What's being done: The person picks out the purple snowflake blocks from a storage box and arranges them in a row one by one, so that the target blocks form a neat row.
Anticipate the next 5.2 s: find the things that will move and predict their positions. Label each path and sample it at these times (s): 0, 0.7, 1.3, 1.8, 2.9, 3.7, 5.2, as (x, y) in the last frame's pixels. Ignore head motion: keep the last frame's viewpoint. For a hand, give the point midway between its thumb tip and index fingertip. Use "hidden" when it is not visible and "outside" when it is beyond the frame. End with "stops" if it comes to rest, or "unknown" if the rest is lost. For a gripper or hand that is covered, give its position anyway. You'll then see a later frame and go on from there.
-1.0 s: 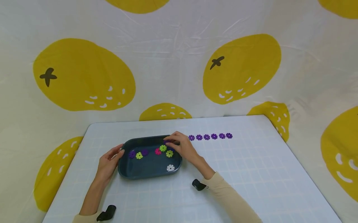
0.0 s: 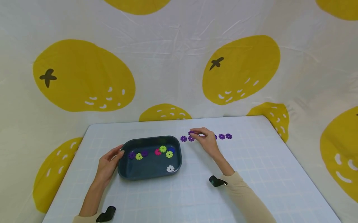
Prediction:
purple snowflake block: (191, 133) (211, 131) (225, 131) (236, 132) (236, 135) stops
right hand: (191, 133) (212, 131) (227, 130) (238, 131) (238, 134) (235, 132) (187, 131)

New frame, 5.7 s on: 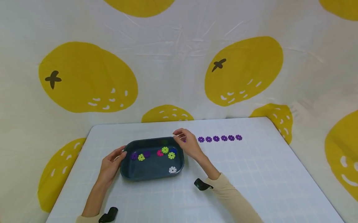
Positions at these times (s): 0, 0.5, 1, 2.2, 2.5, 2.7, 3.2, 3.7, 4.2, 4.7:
purple snowflake block: (147, 154) (147, 154) (147, 154) (147, 155) (147, 159) (148, 159) (150, 156) (156, 151) (164, 146) (175, 139)
right hand: (173, 136) (160, 142) (151, 145) (145, 157) (145, 160) (144, 161) (147, 157) (154, 153) (163, 147) (175, 139)

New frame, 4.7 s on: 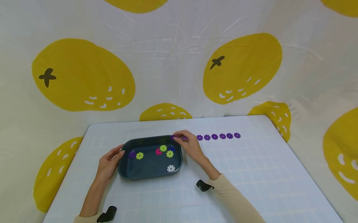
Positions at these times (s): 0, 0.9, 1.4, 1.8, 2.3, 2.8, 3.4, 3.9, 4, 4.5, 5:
purple snowflake block: (173, 138) (198, 130) (212, 129) (222, 129) (235, 130) (243, 132) (244, 134) stops
right hand: (173, 138) (199, 130) (214, 129) (225, 129) (238, 130) (246, 131) (247, 134) (248, 134) (248, 134) (242, 129) (229, 128)

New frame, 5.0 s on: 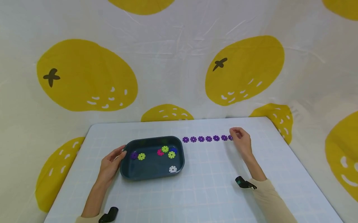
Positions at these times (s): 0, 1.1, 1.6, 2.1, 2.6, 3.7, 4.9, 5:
purple snowflake block: (134, 155) (134, 155) (134, 155) (134, 155) (134, 155) (134, 156) (132, 163) (133, 164)
right hand: (231, 130) (191, 134) (173, 140) (159, 144) (147, 149) (132, 159) (129, 167) (129, 167)

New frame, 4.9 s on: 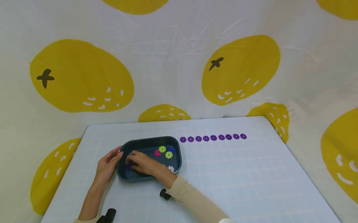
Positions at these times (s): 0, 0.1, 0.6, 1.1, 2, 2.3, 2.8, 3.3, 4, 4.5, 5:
purple snowflake block: (129, 164) (130, 164) (133, 160) (145, 152) (164, 141) (170, 138) (187, 134) (201, 132) (223, 131) (236, 132) (248, 133)
right hand: (126, 167) (126, 167) (129, 162) (143, 154) (163, 141) (171, 138) (188, 134) (202, 132) (225, 130) (239, 131) (251, 132)

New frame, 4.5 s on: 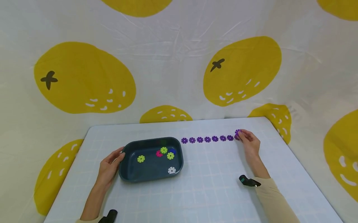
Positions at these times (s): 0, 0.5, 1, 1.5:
purple snowflake block: (238, 133) (249, 134) (253, 136) (252, 137)
right hand: (240, 131) (252, 132) (255, 135) (255, 135)

